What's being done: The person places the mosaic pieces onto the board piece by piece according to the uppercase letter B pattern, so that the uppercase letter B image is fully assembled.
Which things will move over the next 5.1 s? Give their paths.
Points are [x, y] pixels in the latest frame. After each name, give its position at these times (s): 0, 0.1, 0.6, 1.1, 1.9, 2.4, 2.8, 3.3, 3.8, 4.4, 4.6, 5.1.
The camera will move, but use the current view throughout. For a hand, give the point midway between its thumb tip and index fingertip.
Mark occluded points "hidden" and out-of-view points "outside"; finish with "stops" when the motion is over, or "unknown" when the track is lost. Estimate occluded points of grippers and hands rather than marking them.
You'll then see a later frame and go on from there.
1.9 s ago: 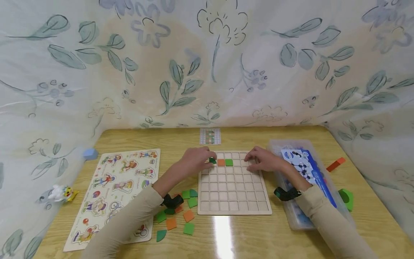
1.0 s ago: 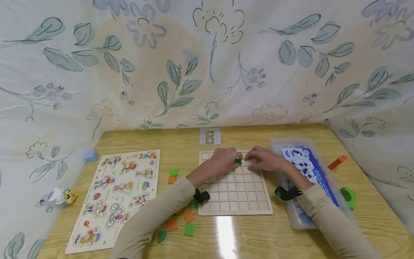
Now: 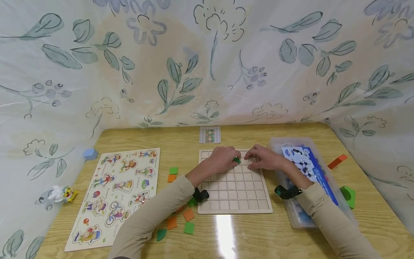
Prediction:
left hand: [240, 163] [240, 163] [240, 165] [227, 165] [179, 205] [178, 202] [178, 197] [179, 196] [179, 196] [178, 197] [178, 197] [178, 192]

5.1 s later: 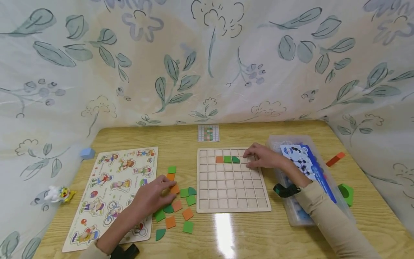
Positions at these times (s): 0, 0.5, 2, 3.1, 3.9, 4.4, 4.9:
orange square tile: [175, 189] [175, 190] [188, 182] [240, 168] [238, 169] stops
left hand: [177, 191] [178, 193] [194, 184] [244, 170] [241, 171] [235, 178] [185, 189]

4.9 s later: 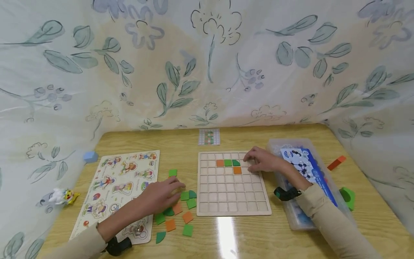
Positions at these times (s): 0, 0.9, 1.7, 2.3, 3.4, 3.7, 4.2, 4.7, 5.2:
left hand: [185, 191] [169, 186] [176, 172] stops

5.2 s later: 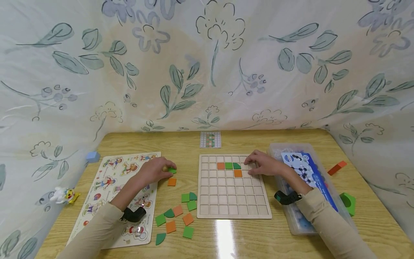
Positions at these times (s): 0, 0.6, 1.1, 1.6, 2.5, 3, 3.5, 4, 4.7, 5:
light green square tile: [172, 170] [172, 171] [172, 170] [172, 171] [172, 171] [172, 171] [178, 169] [212, 171] [223, 171] [221, 172]
left hand: [175, 173] [175, 173] [175, 174] [175, 174] [175, 174] [176, 174] [183, 173] [216, 175] [227, 176] [225, 176]

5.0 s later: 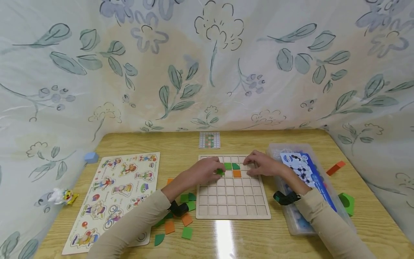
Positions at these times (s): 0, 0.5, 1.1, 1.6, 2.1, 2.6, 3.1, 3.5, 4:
left hand: [224, 176] [221, 179] [182, 200] [175, 213] [176, 213] [177, 213] [177, 212] [180, 210] [181, 210]

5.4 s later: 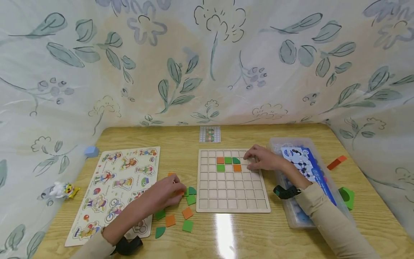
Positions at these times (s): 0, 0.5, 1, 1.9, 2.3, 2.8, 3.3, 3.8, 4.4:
orange square tile: [180, 192] [182, 190] [184, 188] [191, 183] [214, 179] [220, 175] stops
left hand: [185, 196] [187, 193] [189, 191] [196, 187] [220, 184] [225, 181] [225, 180] [225, 179] [215, 179]

